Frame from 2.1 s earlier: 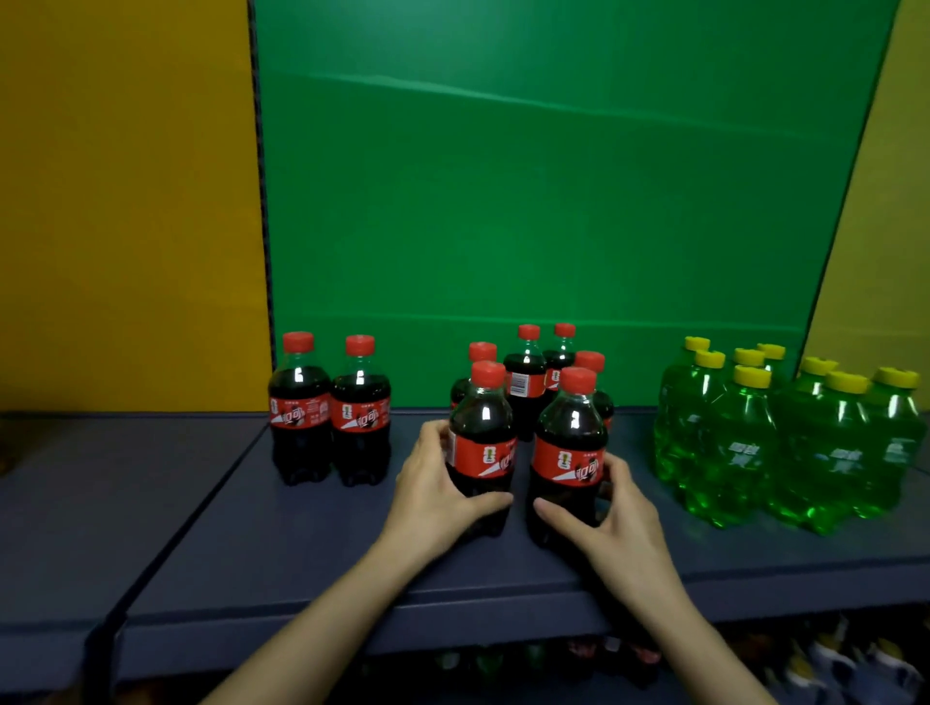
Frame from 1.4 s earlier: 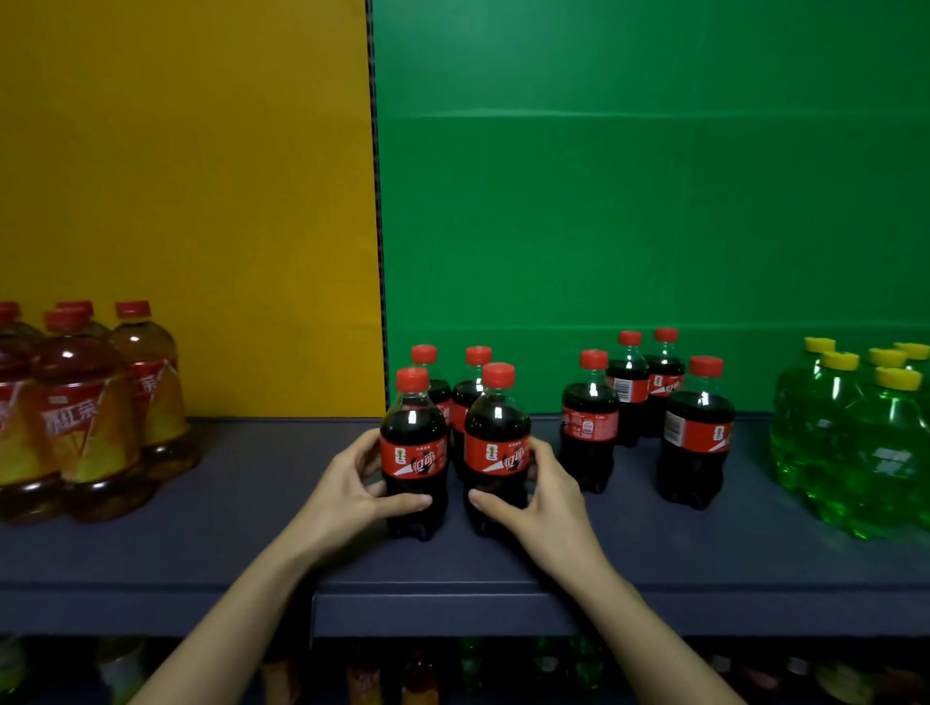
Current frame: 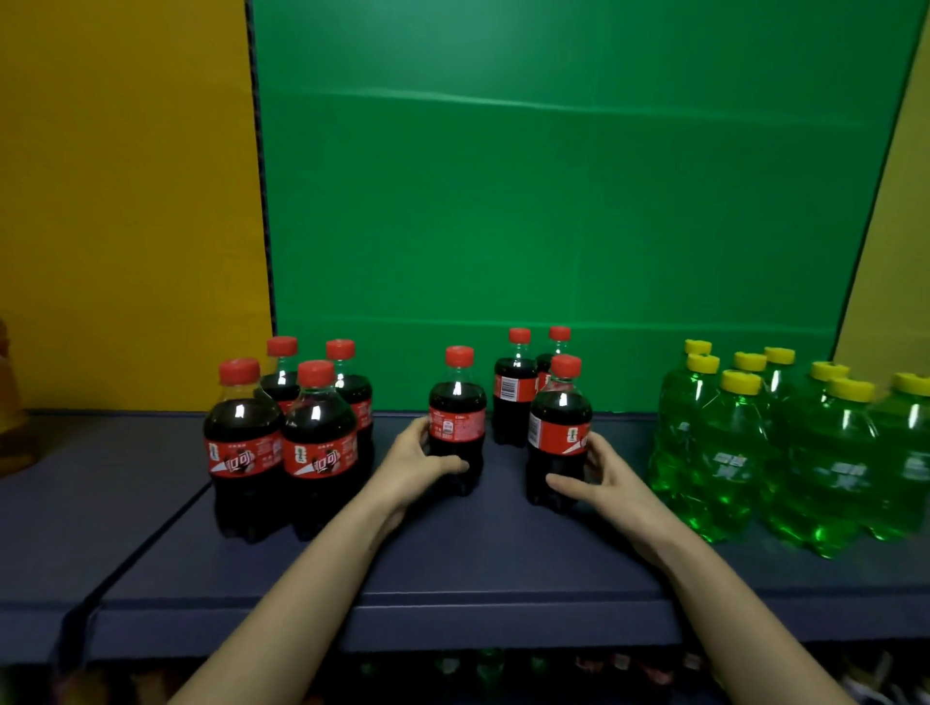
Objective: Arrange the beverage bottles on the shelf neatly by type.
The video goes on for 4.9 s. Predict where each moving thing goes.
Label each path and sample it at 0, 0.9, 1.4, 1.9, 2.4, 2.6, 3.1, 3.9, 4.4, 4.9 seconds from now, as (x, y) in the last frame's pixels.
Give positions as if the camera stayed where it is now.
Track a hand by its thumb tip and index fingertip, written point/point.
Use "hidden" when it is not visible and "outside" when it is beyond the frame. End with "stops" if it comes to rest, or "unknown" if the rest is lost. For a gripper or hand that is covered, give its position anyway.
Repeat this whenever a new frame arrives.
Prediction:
small cola bottle with red cap: (456, 422) (423, 416) (420, 399) stops
small cola bottle with red cap: (559, 432) (479, 416) (474, 407) stops
small cola bottle with red cap: (516, 385) (516, 385) (516, 385) (516, 385) (517, 381) (524, 386) (554, 414) (422, 450) stops
small cola bottle with red cap: (554, 363) (554, 363) (554, 363) (554, 363) (556, 378) (569, 382) (599, 383) (493, 451) stops
left hand: (469, 467)/(445, 416) (444, 452)/(407, 421) (441, 448)/(396, 396) (556, 420)/(509, 369) (540, 407)/(495, 377) (547, 408)/(503, 384) (585, 446)/(536, 409) (438, 498)/(413, 433) (435, 491)/(405, 416) (635, 509)/(613, 470)
right hand: (546, 486)/(554, 432) (453, 453)/(495, 415) (479, 442)/(517, 410) (561, 408)/(585, 390) (538, 415)/(565, 388) (547, 414)/(578, 393) (574, 421)/(611, 393) (473, 504)/(499, 444) (465, 499)/(504, 440) (732, 488)/(729, 465)

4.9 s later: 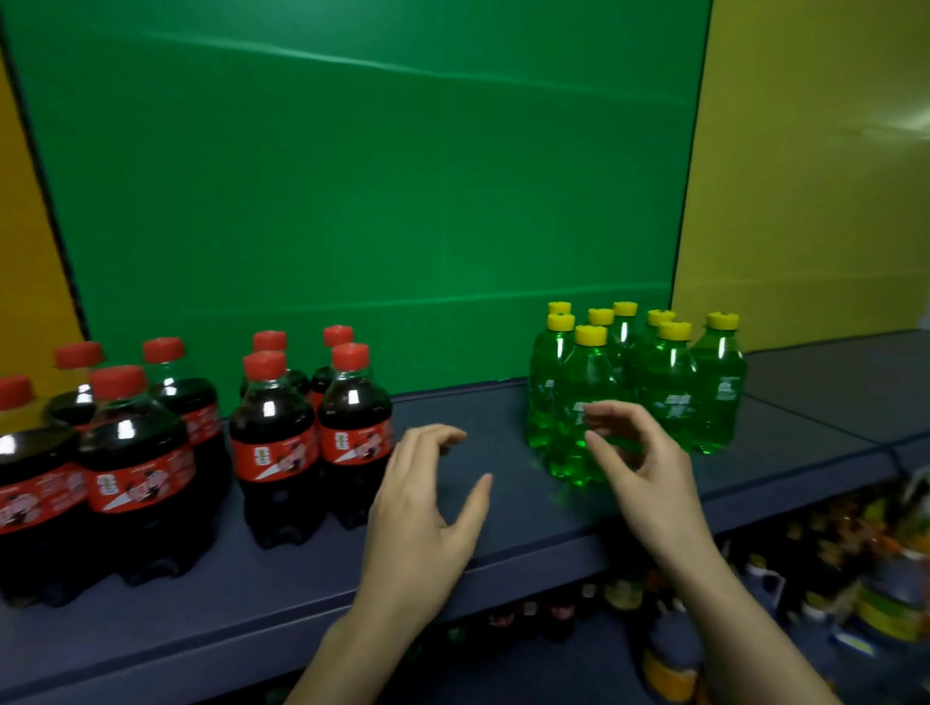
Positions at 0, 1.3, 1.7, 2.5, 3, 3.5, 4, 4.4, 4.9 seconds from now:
green Sprite bottle with yellow cap: (554, 385) (457, 393) (447, 383) (468, 360) stops
green Sprite bottle with yellow cap: (586, 406) (528, 385) (501, 375) (498, 363) stops
green Sprite bottle with yellow cap: (668, 394) (668, 394) (668, 394) (668, 394) (623, 406) (508, 417) (466, 410) stops
green Sprite bottle with yellow cap: (715, 382) (715, 382) (715, 382) (715, 382) (711, 390) (624, 413) (521, 402) stops
green Sprite bottle with yellow cap: (607, 363) (607, 363) (607, 363) (607, 363) (607, 363) (607, 363) (607, 363) (607, 363) (648, 372)
left hand: (495, 472)/(475, 437) (493, 419)/(444, 392) (483, 412)/(433, 384) (706, 433)/(640, 373) (667, 438)/(595, 400) (563, 452)/(491, 417) (507, 444)/(452, 409) (498, 435)/(440, 396) (606, 412)/(597, 379)
right hand: (584, 434)/(579, 413) (511, 417)/(544, 374) (489, 407)/(516, 371) (730, 397)/(749, 368) (684, 421)/(703, 393) (603, 455)/(620, 410) (502, 441)/(537, 393) (543, 420)/(559, 370) (584, 415)/(599, 366)

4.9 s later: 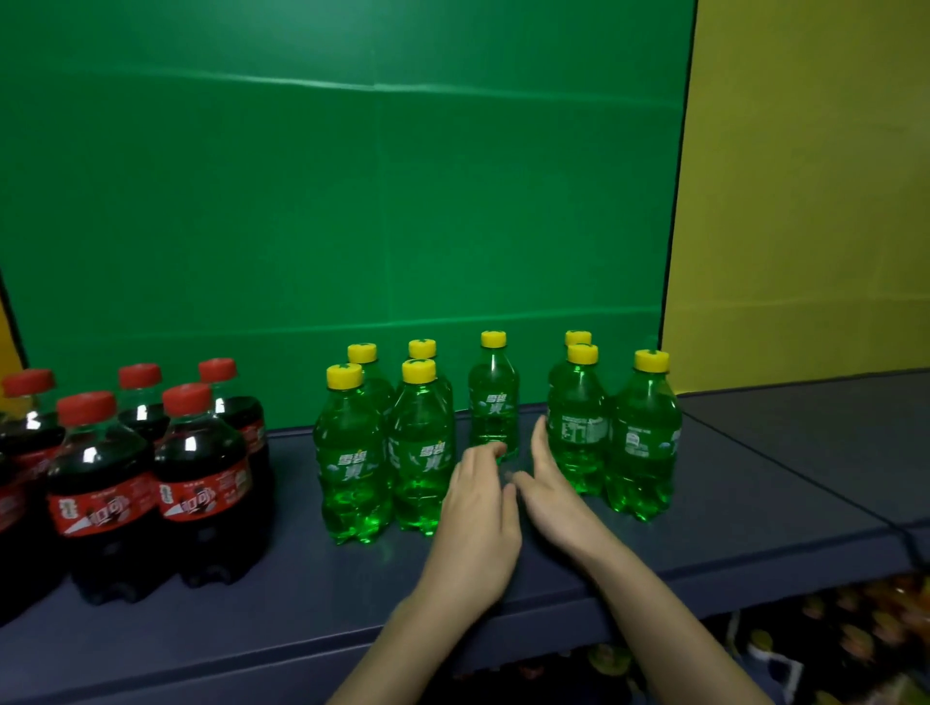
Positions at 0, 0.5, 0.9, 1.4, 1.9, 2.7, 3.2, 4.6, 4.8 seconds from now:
green Sprite bottle with yellow cap: (567, 381) (567, 381) (564, 393) (544, 393) (553, 391) (537, 392) (562, 386) stops
green Sprite bottle with yellow cap: (580, 420) (659, 412) (654, 411) (654, 411) (654, 411) (654, 411) (654, 411) (602, 437) (578, 436)
green Sprite bottle with yellow cap: (644, 435) (710, 445) (710, 446) (710, 446) (710, 446) (710, 446) (710, 446) (691, 434) (658, 433)
left hand: (509, 469)/(507, 428) (518, 424)/(460, 396) (515, 429)/(464, 404) (513, 429)/(460, 403) (513, 429)/(462, 401) (512, 430)/(461, 402) (536, 442)/(480, 397) (636, 471)/(580, 413) (632, 487)/(548, 423)
right hand: (505, 466)/(535, 408) (576, 443)/(605, 402) (540, 431)/(576, 399) (519, 430)/(557, 404) (522, 428)/(569, 394) (516, 437)/(550, 407) (570, 456)/(590, 393) (673, 483)/(694, 415) (643, 484)/(664, 416)

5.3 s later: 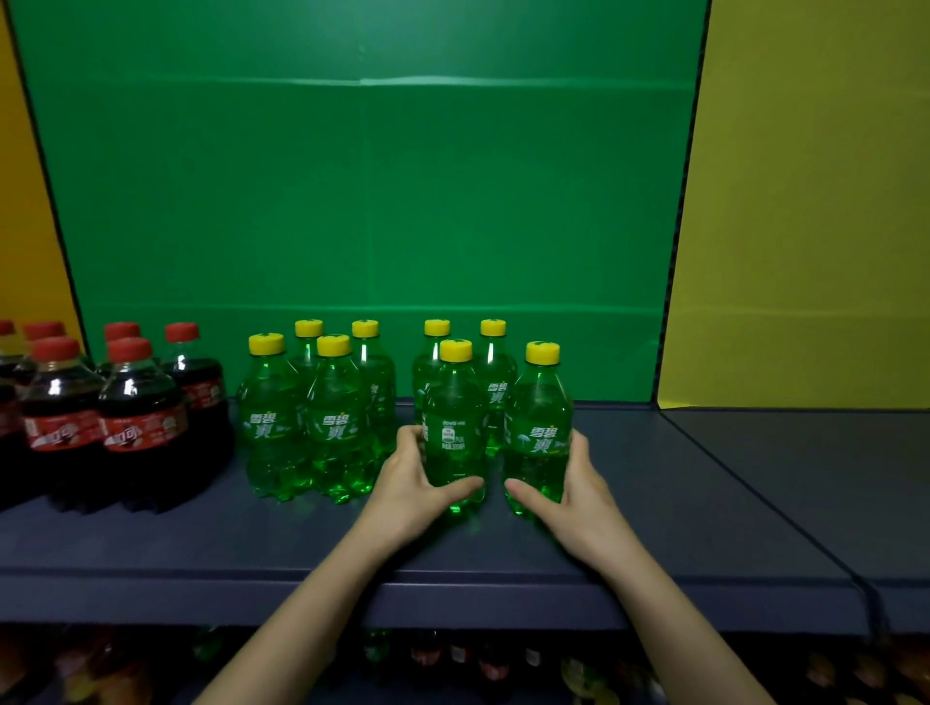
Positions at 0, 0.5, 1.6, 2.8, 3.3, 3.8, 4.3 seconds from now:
green Sprite bottle with yellow cap: (305, 366) (305, 366) (305, 366) (324, 365) (334, 364) stops
green Sprite bottle with yellow cap: (372, 381) (372, 381) (372, 381) (372, 381) (373, 360) stops
green Sprite bottle with yellow cap: (275, 417) (275, 417) (275, 417) (290, 416) (299, 415) stops
green Sprite bottle with yellow cap: (339, 419) (339, 419) (339, 419) (349, 419) (359, 416) stops
green Sprite bottle with yellow cap: (494, 382) (494, 382) (494, 382) (477, 362) stops
green Sprite bottle with yellow cap: (455, 426) (433, 423) (423, 413) stops
green Sprite bottle with yellow cap: (538, 430) (511, 425) (497, 419) (487, 416) stops
left hand: (483, 480)/(440, 432) (456, 464)/(409, 421) (369, 462)/(345, 431) (319, 461)/(311, 401) (337, 460)/(300, 379) (327, 428)/(289, 368) (301, 296)/(315, 291)
right hand: (504, 476)/(545, 419) (478, 470)/(521, 417) (469, 456)/(515, 413) (434, 443)/(486, 390) (440, 439)/(491, 392) (460, 429)/(492, 395) (477, 303)/(465, 304)

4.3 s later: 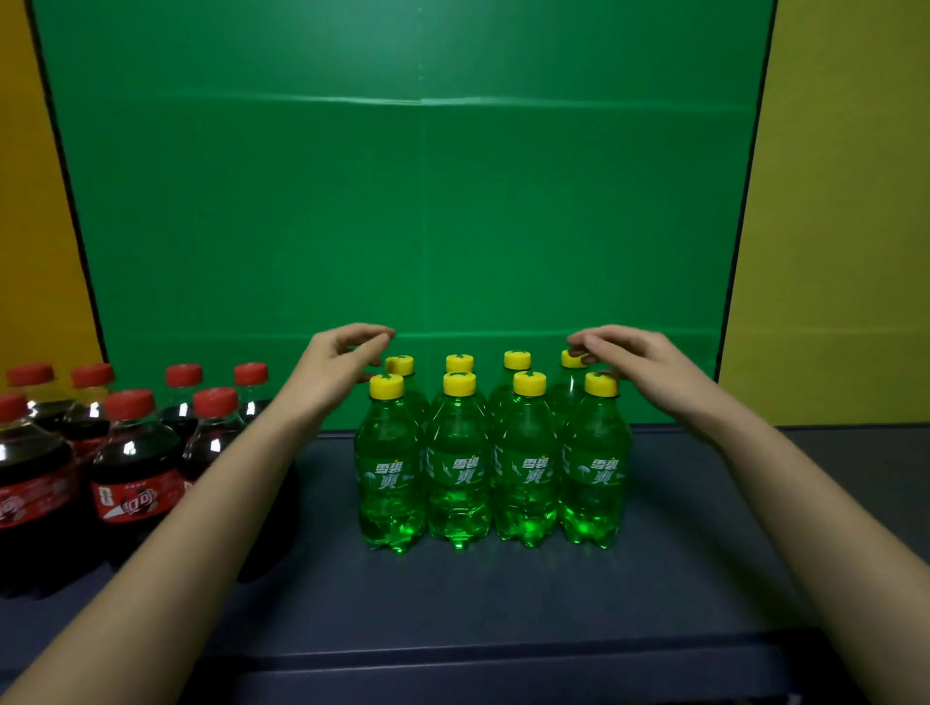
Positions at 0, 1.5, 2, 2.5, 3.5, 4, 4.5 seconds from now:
small cola bottle with red cap: (215, 451) (215, 451) (215, 451) (215, 451) (204, 485) (271, 481) (271, 481)
small cola bottle with red cap: (38, 414) (38, 414) (38, 414) (38, 414) (38, 414) (49, 420) (68, 421)
left hand: (388, 334)/(400, 327) (409, 464)/(385, 437) (316, 520)/(320, 506) outside outside (8, 496)/(43, 439) (16, 495)/(38, 448)
right hand: (584, 339)/(564, 339) (580, 483)/(590, 434) (603, 483)/(613, 466) (260, 549)/(268, 497) (185, 471)/(236, 446) (267, 486)/(265, 444) (266, 491)/(265, 447)

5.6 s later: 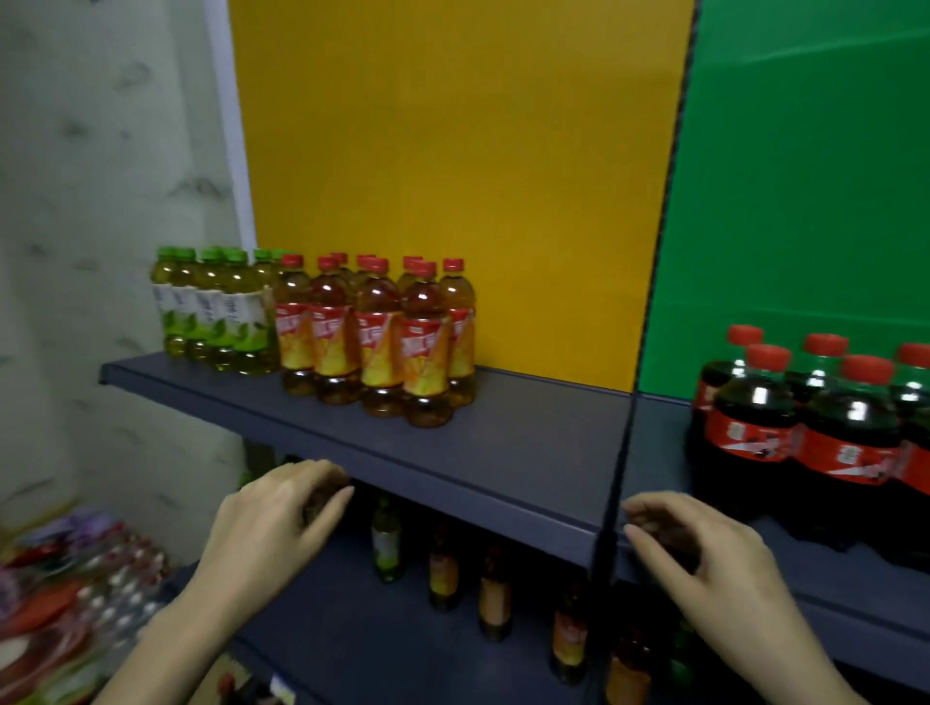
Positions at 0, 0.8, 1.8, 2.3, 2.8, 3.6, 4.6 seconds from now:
left hand: (352, 489)/(348, 491) (289, 366)/(277, 332) (328, 361)/(311, 318) (316, 335)/(328, 317) (324, 341)/(335, 326) (220, 349)/(223, 352) (178, 331)/(182, 306)
right hand: (619, 542)/(616, 530) (415, 378)/(449, 344) (385, 360)/(437, 329) (462, 341)/(476, 330) (455, 359)/(455, 339) (338, 381)/(343, 382) (229, 339)/(260, 314)

